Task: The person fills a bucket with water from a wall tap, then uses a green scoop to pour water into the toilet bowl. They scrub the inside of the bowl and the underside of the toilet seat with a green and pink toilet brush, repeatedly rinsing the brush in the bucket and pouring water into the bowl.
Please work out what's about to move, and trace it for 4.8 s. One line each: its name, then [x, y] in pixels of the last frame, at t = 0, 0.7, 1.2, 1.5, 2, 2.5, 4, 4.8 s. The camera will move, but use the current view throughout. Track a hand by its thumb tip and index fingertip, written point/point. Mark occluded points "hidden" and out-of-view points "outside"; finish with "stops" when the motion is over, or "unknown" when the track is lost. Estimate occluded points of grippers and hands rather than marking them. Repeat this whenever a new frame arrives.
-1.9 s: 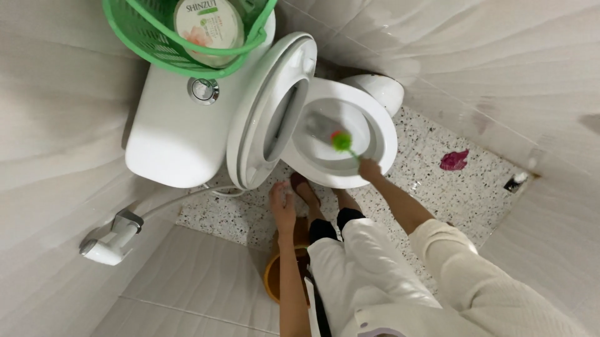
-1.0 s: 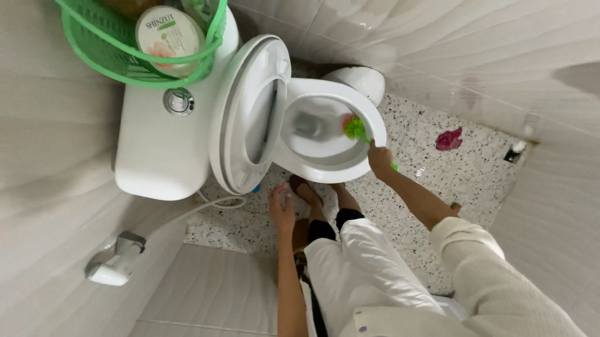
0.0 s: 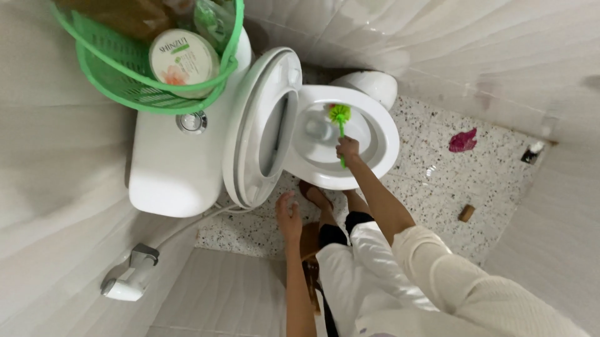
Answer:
green and pink toilet brush: [341, 128] [333, 138] [337, 148] [336, 147] [332, 139] [308, 148] [325, 148] [319, 126]
right hand: [336, 135]/[330, 140] [328, 150]/[331, 146] [334, 154]/[336, 159] [330, 158]/[332, 155] [338, 154]/[339, 146] [316, 164]/[316, 156] [345, 163]/[342, 151] [323, 131]/[327, 133]

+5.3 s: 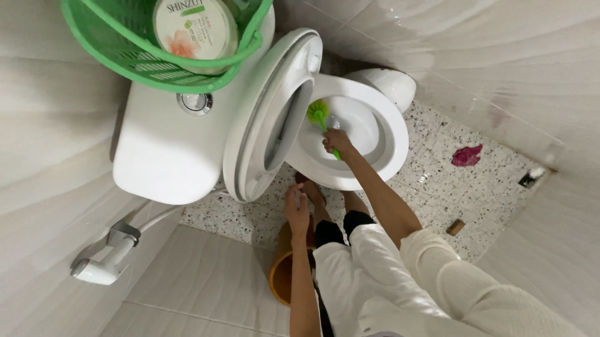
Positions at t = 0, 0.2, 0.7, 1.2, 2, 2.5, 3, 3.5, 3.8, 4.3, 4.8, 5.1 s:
green and pink toilet brush: [323, 124] [320, 135] [321, 132] [333, 150] [353, 154] [351, 165] [347, 172] [315, 146] [317, 139] [343, 129] [323, 123] [351, 127]
left hand: [304, 192]/[300, 182] [306, 190]/[302, 180] [310, 191]/[306, 181] [311, 191]/[308, 181] [322, 171]/[318, 161] [321, 172]/[315, 163] [320, 176]/[314, 166] [316, 171]/[320, 158] [287, 122]/[280, 98] [275, 108]/[281, 81] [272, 107]/[278, 82] [267, 105]/[271, 80]
right hand: [322, 134]/[322, 133] [321, 144]/[325, 136] [321, 148]/[324, 139] [339, 167]/[337, 158] [361, 173]/[360, 159] [374, 175]/[369, 161] [347, 189]/[356, 178] [324, 157]/[326, 147] [325, 150]/[328, 140] [331, 142]/[332, 133] [326, 135]/[330, 128] [341, 141]/[349, 132]

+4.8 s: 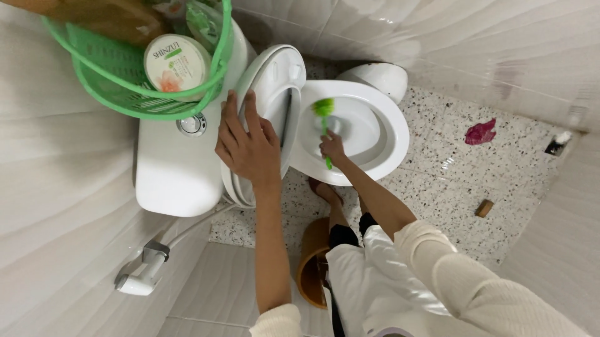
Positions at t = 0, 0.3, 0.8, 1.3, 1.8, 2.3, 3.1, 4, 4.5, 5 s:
green and pink toilet brush: [324, 124] [351, 125] [318, 130] [340, 162] [319, 141] [322, 125] [334, 130] [364, 116] [366, 155] [371, 142]
left hand: [248, 115]/[246, 92] [243, 113]/[240, 92] [243, 112]/[239, 95] [248, 171]/[228, 158] [239, 176]/[219, 171] [233, 181]/[215, 178] [231, 181]/[214, 178] [226, 191]/[208, 189] [287, 251]/[264, 249] [350, 291]/[336, 285]
right hand: [328, 136]/[332, 128] [343, 140]/[351, 130] [323, 145]/[325, 131] [340, 179]/[345, 165] [325, 153]/[322, 146] [325, 139]/[327, 131] [326, 136]/[328, 138] [387, 136]/[379, 118] [385, 157]/[381, 148] [383, 154]/[384, 148]

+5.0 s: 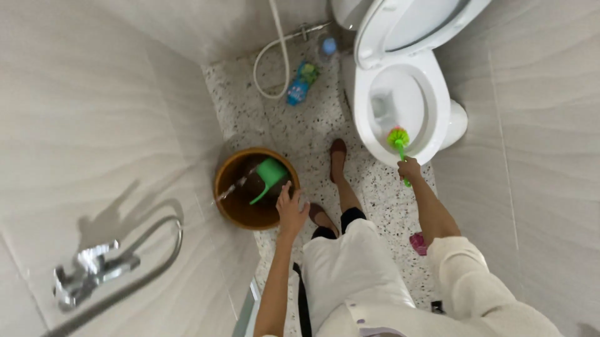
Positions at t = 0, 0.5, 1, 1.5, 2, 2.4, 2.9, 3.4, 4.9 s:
green and pink toilet brush: [401, 151] [337, 150] [302, 155] [307, 149] [372, 158] [408, 169] [413, 140] [400, 151] [403, 139]
green plastic water scoop: [269, 175] [269, 175] [262, 206] [267, 204] [288, 222] [372, 196] [409, 153] [394, 124] [336, 124]
left hand: [309, 202]/[304, 188] [275, 228]/[267, 221] [260, 230]/[248, 223] [275, 213]/[280, 219] [294, 252]/[293, 259] [366, 237]/[358, 242] [413, 198]/[401, 200] [396, 160]/[387, 162] [351, 162]/[350, 166]
right hand: [400, 165]/[402, 163] [337, 169]/[333, 164] [314, 175]/[309, 168] [318, 172]/[313, 164] [375, 184]/[368, 174] [402, 174]/[404, 179] [405, 144]/[402, 144] [397, 148]/[389, 151] [396, 156]/[398, 145]

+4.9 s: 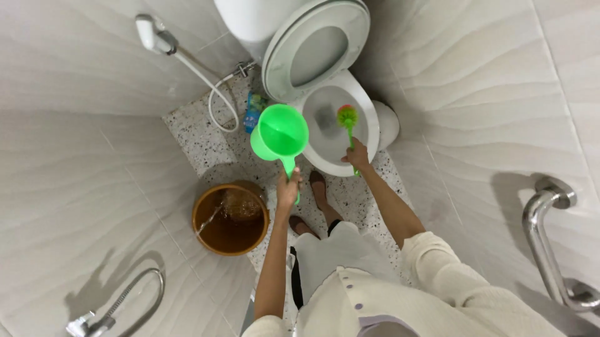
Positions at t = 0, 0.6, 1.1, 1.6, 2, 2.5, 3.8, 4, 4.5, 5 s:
green and pink toilet brush: [351, 133] [336, 162] [317, 167] [349, 160] [360, 160] [356, 150] [359, 142] [354, 128] [352, 98] [364, 61]
green plastic water scoop: [280, 135] [246, 238] [247, 232] [264, 210] [264, 218] [309, 212] [328, 112] [335, 106] [330, 86] [264, 132]
left hand: [297, 167]/[298, 170] [262, 245]/[257, 247] [264, 236]/[262, 237] [278, 215]/[277, 216] [273, 232]/[277, 233] [304, 241]/[302, 242] [328, 144]/[321, 137] [328, 145]/[326, 137] [317, 147]/[318, 129] [270, 169]/[270, 168]
right hand: [346, 150]/[348, 139] [336, 176]/[337, 167] [322, 189]/[324, 176] [350, 180]/[353, 168] [364, 177]/[364, 166] [359, 154]/[354, 154] [354, 151]/[359, 144] [350, 136]/[352, 129] [346, 105]/[345, 105] [346, 88]/[359, 72]

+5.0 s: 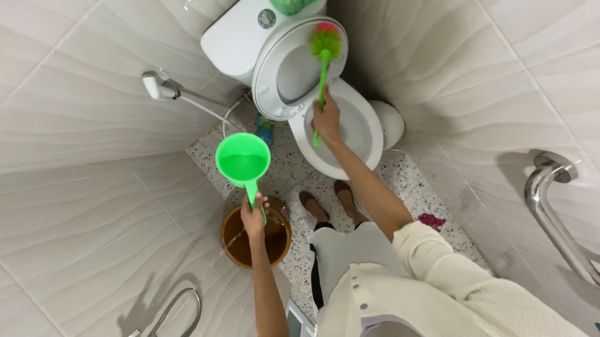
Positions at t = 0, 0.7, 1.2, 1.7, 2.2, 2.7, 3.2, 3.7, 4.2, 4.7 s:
green and pink toilet brush: [323, 73] [322, 67] [321, 68] [338, 69] [344, 70] [340, 69] [341, 73] [329, 106] [335, 88] [324, 105]
green plastic water scoop: [244, 161] [263, 236] [274, 218] [274, 218] [274, 218] [274, 218] hidden hidden hidden hidden
left hand: [258, 194]/[259, 193] [262, 241]/[259, 242] [259, 237]/[251, 234] [284, 93]/[275, 72] [299, 68]/[287, 46] [295, 65]/[284, 47] [295, 73]/[284, 49] [296, 71]/[291, 44] [289, 74]/[285, 49] [288, 71]/[285, 46]
right hand: [311, 103]/[323, 84] [306, 98]/[318, 78] [314, 96]/[328, 75] [321, 97]/[336, 79] [330, 93]/[343, 79] [327, 94]/[341, 82] [324, 91]/[339, 79] [321, 117]/[334, 104] [324, 110]/[335, 97] [317, 118]/[328, 105]

